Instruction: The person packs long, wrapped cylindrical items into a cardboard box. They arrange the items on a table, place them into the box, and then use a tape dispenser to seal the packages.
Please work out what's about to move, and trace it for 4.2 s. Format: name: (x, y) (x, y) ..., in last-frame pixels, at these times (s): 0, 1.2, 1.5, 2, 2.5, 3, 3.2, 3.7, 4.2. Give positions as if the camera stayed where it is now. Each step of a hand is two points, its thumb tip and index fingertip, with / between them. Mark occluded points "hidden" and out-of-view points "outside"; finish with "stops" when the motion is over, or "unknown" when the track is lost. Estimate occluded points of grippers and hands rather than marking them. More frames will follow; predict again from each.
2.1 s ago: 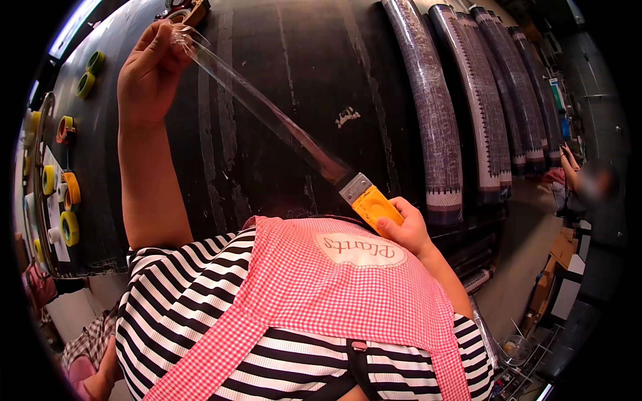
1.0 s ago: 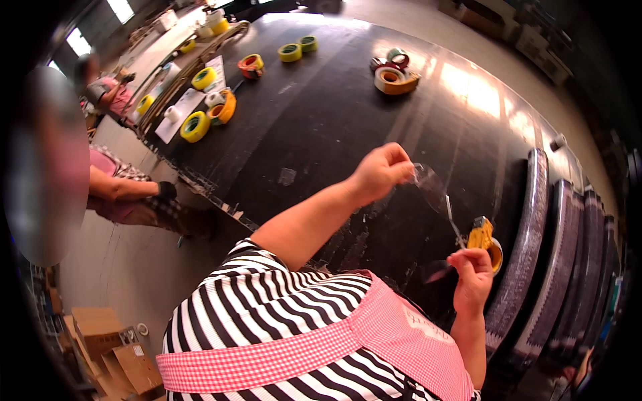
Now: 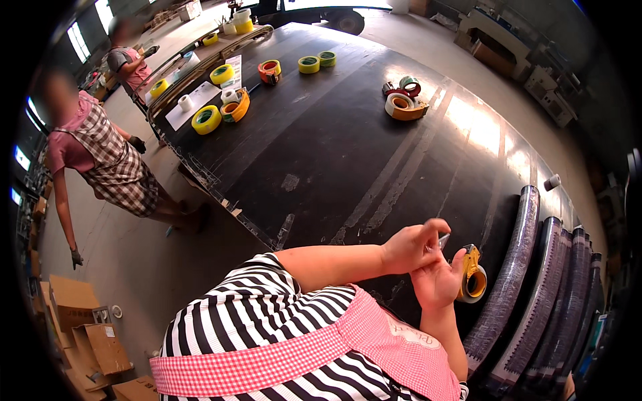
yellow tape dispenser: (470, 276) hidden hidden (470, 273) (452, 286) (428, 322) (419, 336) (411, 380) (436, 390)
long strip of clear tape: (441, 244) (348, 271) (325, 276) hidden hidden hidden hidden hidden hidden
left hand: (439, 254)/(440, 233) (434, 296)/(462, 272) (330, 292)/(327, 274) (247, 273)/(245, 265) (404, 268)/(417, 258) (442, 297)/(444, 300) (439, 307)/(438, 309) (439, 356)/(437, 357) (459, 369)/(459, 369)
right hand: (463, 248)/(426, 232) (501, 258)/(470, 230) (478, 259)/(470, 246) (470, 294)/(479, 287) (439, 305)/(453, 297) (413, 345)/(428, 335) (401, 355)/(417, 344) (395, 389)/(404, 386) (426, 400)/(425, 396)

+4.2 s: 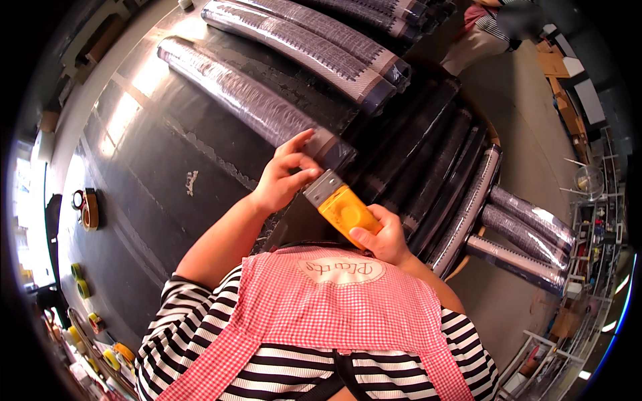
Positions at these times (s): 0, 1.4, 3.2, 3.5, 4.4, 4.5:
yellow tape dispenser: (344, 209) (390, 180) (391, 149) (395, 152) (390, 207) (388, 210)
plastic-wrapped rolled mat: (251, 101) (285, 91) (271, 78) stops
left hand: (317, 174)/(317, 173) (337, 131)/(333, 116) (365, 122)/(362, 104) (365, 121)/(363, 104) (359, 126)/(363, 106) (362, 128)/(368, 108)
right hand: (353, 230)/(355, 218) (395, 201)/(407, 182) (386, 155)/(404, 156) (392, 148)/(405, 152) (396, 209)/(396, 215) (396, 211)/(396, 217)

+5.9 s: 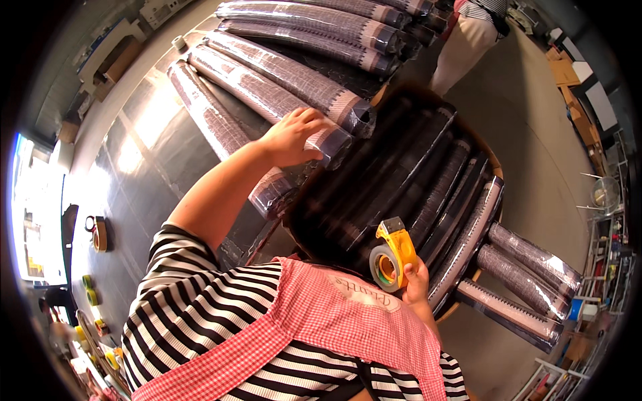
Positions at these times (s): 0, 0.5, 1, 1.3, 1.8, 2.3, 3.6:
yellow tape dispenser: (393, 257) (392, 239) (378, 220) (342, 209) (307, 225) (291, 253) (279, 137)
plastic-wrapped rolled mat: (267, 98) (257, 111) (247, 122) (239, 127) (215, 149) (215, 149) (228, 147)
short piece of clear tape: hidden hidden hidden hidden (291, 198) (265, 223) (202, 252)
left hand: (312, 157)/(325, 128) (281, 164)/(307, 129) (267, 180)/(287, 141) (264, 178)/(274, 149) (278, 196)/(294, 189) (252, 219)/(249, 218) (197, 251)/(195, 247)
right hand: (405, 264)/(402, 256) (397, 264)/(408, 241) (383, 252)/(397, 229) (348, 253)/(365, 219) (326, 267)/(339, 223) (325, 280)/(329, 240) (267, 221)/(277, 181)

